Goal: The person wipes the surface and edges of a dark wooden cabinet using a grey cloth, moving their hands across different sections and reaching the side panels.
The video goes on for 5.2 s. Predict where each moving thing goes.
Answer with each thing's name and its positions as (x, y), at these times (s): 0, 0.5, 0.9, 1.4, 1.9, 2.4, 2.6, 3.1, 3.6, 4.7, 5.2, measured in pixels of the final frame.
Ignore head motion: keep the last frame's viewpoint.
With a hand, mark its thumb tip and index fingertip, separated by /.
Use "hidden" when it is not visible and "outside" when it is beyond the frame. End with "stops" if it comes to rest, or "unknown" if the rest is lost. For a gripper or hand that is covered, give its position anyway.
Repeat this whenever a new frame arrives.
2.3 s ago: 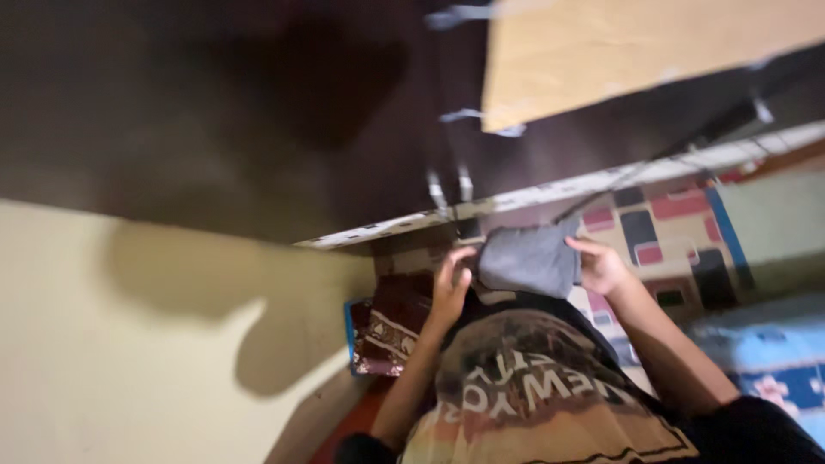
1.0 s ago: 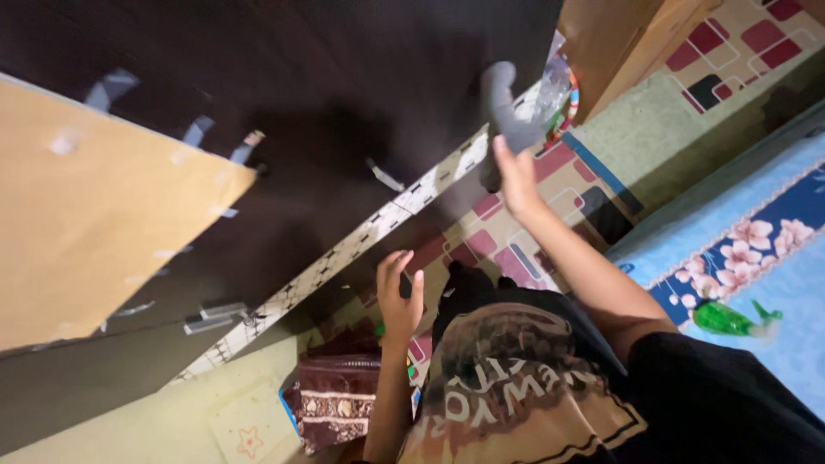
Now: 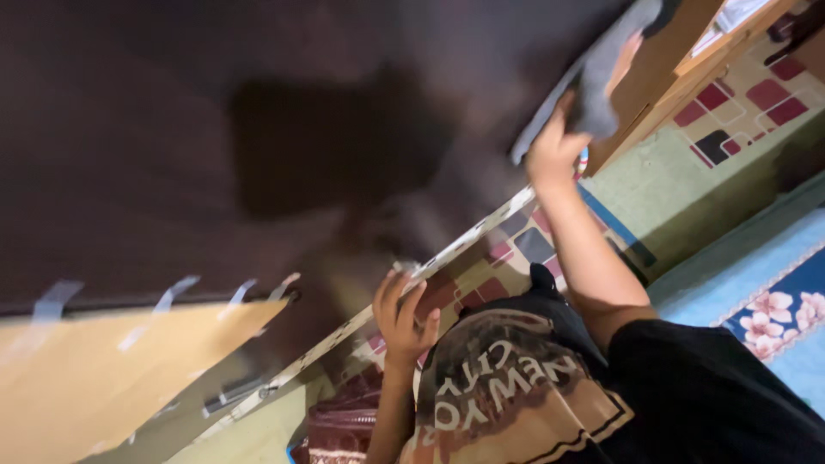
grey cloth: (593, 80) (545, 164) (533, 90) (543, 182) (586, 118) (576, 77) (567, 138) (579, 123) (586, 2) (595, 29) outside
left hand: (437, 306)/(421, 283) (515, 239)/(499, 213) (483, 166)/(471, 138) (491, 166)/(482, 153) (490, 160)/(480, 148) (492, 163)/(479, 151) (491, 162)/(478, 149) (495, 168)/(485, 153) (582, 100)/(569, 74) (681, 43)/(590, 42) outside/(652, 2)
right hand: (564, 101)/(573, 83) (538, 182)/(554, 145) (519, 124)/(533, 83) (546, 205)/(532, 187) (589, 123)/(583, 100) (579, 78)/(569, 66) (568, 131)/(556, 130) (580, 113)/(570, 118) (618, 36)/outside (611, 79)/(597, 34) (604, 50)/(596, 13)

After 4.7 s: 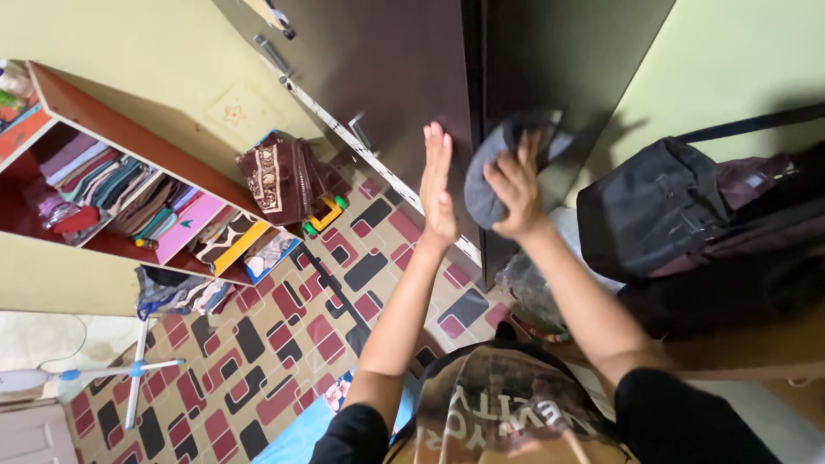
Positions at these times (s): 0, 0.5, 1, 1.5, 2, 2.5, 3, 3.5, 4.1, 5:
grey cloth: (503, 168) (509, 131) outside (514, 28) outside (590, 110) (532, 144) (538, 202) (571, 110) hidden
left hand: (446, 192)/(447, 133) (518, 233)/(485, 171) (549, 162)/(484, 93) (526, 203)/(450, 139) (574, 175)/(509, 113) (566, 195)/(491, 134) (503, 204)/(457, 155) (516, 200)/(485, 170) (513, 211)/(473, 177) (608, 159)/(552, 92)
right hand: (474, 200)/(487, 162) (478, 173)/(477, 137) outside (468, 133)/(471, 17) outside (591, 110)/(614, 93) (503, 183)/(527, 142) (532, 201)/(545, 191) (547, 138)/(570, 104) unknown

